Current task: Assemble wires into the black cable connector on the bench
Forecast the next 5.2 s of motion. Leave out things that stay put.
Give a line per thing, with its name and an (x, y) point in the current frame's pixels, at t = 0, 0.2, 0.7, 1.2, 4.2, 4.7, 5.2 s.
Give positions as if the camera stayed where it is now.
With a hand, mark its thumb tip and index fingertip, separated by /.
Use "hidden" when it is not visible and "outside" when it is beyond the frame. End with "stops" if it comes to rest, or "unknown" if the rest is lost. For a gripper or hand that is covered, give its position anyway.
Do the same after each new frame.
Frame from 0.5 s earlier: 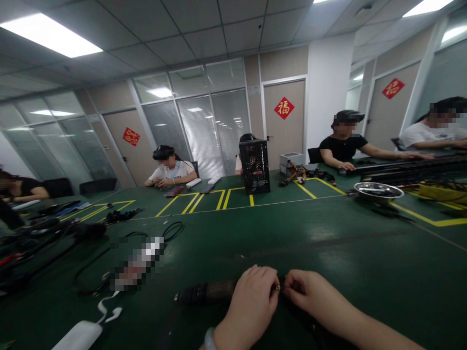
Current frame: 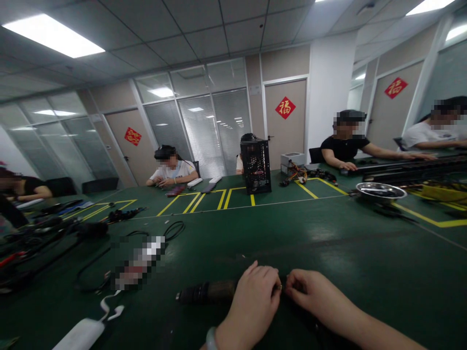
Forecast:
black cylindrical cable connector: (227, 290) (227, 289) (228, 290) (228, 291) hidden (287, 271) (228, 281)
left hand: (276, 290)/(281, 290) (277, 291)/(281, 288) (278, 293)/(280, 285) (275, 289)/(280, 289) (290, 313)/(297, 295) (295, 314)/(291, 257) (280, 293)/(278, 255)

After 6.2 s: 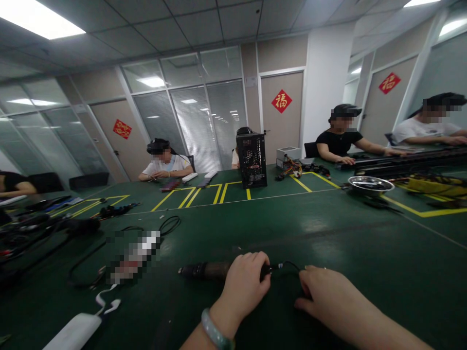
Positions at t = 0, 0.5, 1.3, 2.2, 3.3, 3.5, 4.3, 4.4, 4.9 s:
right hand: (305, 301)/(309, 296) (305, 297)/(295, 295) (284, 272)/(282, 279) (286, 274)/(283, 278) (283, 274)/(283, 277) stops

